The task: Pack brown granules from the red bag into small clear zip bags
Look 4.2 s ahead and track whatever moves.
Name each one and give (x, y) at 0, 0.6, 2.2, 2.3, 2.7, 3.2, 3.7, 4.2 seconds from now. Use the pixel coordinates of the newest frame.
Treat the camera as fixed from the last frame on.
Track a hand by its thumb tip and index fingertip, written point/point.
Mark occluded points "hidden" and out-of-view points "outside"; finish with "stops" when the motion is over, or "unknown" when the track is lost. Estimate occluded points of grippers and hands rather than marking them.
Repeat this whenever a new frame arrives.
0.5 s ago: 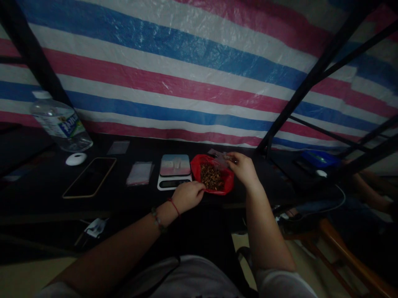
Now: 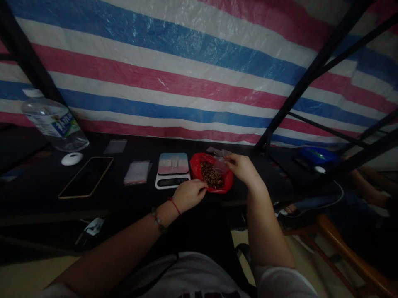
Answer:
small clear zip bag: (221, 166) (220, 170) (142, 169) (143, 169) (140, 170) stops
left hand: (205, 190)/(209, 190) (202, 188)/(206, 189) (148, 172)/(148, 162) (148, 173)/(147, 163) (147, 170)/(145, 160) (168, 178)/(170, 170) (198, 189)/(205, 184) unknown
right hand: (226, 163)/(221, 160) (227, 163)/(224, 165) (207, 177)/(205, 168) (206, 179)/(204, 167) (206, 182)/(204, 169) (211, 176)/(207, 172) (216, 180)/(212, 168) (229, 179)/(225, 177)

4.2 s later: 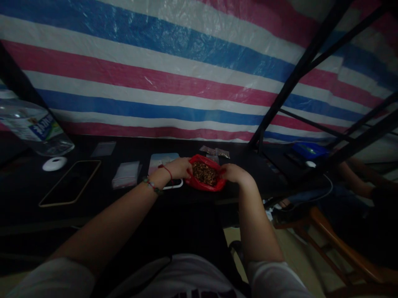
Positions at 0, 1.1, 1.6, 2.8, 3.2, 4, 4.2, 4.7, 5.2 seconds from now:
small clear zip bag: (213, 157) (213, 157) (213, 157) (213, 156) (204, 164) (169, 195) (168, 198) (169, 185) (163, 195)
red plastic bag of brown granules: (205, 174) (208, 162) (207, 173) (207, 175) (203, 176) stops
right hand: (221, 178)/(217, 176) (226, 161)/(217, 151) (220, 166)/(214, 165) (216, 157)/(218, 156) unknown

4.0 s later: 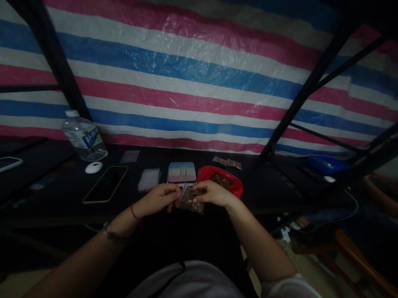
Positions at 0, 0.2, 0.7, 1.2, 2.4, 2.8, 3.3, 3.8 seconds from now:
small clear zip bag: (190, 199) (189, 202) (190, 190) (186, 199) (179, 189) (183, 184) (223, 157) (226, 171)
left hand: (183, 194)/(178, 202) (183, 196)/(180, 203) (184, 192)/(182, 198) (188, 197)/(185, 205) (166, 180)/(164, 179) (176, 184)/(177, 183) (179, 188)/(181, 181) (208, 186)/(209, 182)
right hand: (192, 203)/(187, 198) (193, 205)/(187, 199) (185, 196)/(189, 193) (187, 200)/(188, 207) (187, 194)/(187, 186) (192, 187)/(191, 180) (235, 161)/(234, 158) (234, 167)/(232, 164)

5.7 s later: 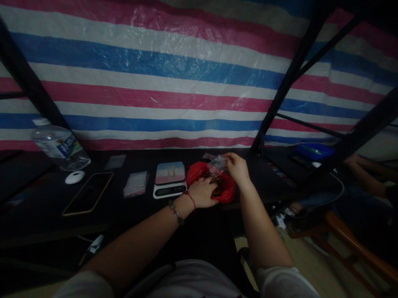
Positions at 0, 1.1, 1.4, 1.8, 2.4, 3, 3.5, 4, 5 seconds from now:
small clear zip bag: (217, 166) (188, 164) (131, 155) (132, 182) stops
small clear zip bag: (220, 159) (220, 159) (220, 159) (220, 159) (222, 158) (217, 146) (173, 188) (170, 188) (171, 191)
left hand: (218, 203)/(218, 189) (183, 167)/(182, 162) (132, 164)/(135, 161) (141, 177)/(141, 180) (146, 187)/(145, 175) (159, 177)/(164, 167) (165, 188)/(161, 195) (171, 189)/(171, 194) (165, 194)/(165, 201)
right hand: (227, 159)/(223, 157) (207, 169)/(206, 165) (213, 164)/(212, 163) (220, 161)/(218, 160) (223, 162)/(225, 155) (220, 144)/(216, 143) (176, 176)/(178, 183) (170, 193)/(179, 195) (179, 189)/(183, 195)

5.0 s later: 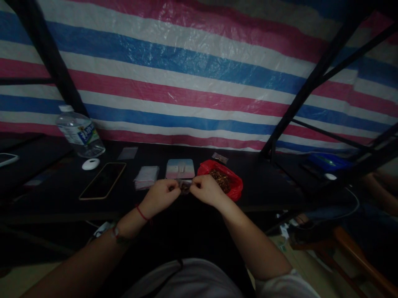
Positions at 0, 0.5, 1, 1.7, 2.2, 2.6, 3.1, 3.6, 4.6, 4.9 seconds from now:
small clear zip bag: (185, 187) (180, 193) (223, 158) (233, 169) (231, 172) (230, 173) (226, 174) (217, 158) (168, 170) (152, 175)
left hand: (178, 189)/(178, 196) (170, 184)/(169, 194) (174, 177)/(174, 179) (190, 201)/(197, 196) (188, 203)/(194, 199) (187, 203)/(193, 200) (187, 203)/(193, 201) (189, 190)/(189, 179) unknown
right hand: (191, 186)/(195, 192) (186, 199)/(180, 187) (229, 163)/(230, 158) (236, 168)/(235, 165) (236, 169)/(234, 164) (235, 168)/(230, 165) (234, 167)/(230, 168) (228, 158)/(226, 158) (213, 191)/(211, 174) (217, 187)/(212, 175)

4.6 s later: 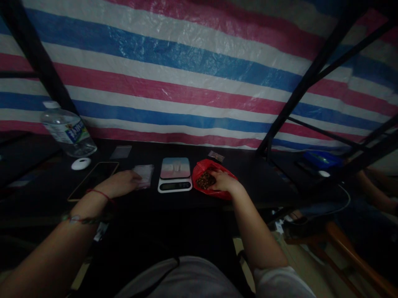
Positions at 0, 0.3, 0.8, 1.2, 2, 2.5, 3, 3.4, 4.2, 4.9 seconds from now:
small clear zip bag: (161, 170) (144, 175) (145, 174) (149, 173) stops
red plastic bag of brown granules: (211, 179) (211, 179) (210, 180) (215, 181) (218, 178) (222, 172) (222, 178) stops
right hand: (208, 190)/(206, 173) (212, 186)/(207, 174) (215, 181)/(211, 175) (221, 177)/(216, 172) (220, 181)/(217, 173) (223, 190)/(218, 162) (224, 178)/(221, 175) (236, 184)/(234, 188) (233, 172)/(231, 172) (240, 170)/(237, 168)

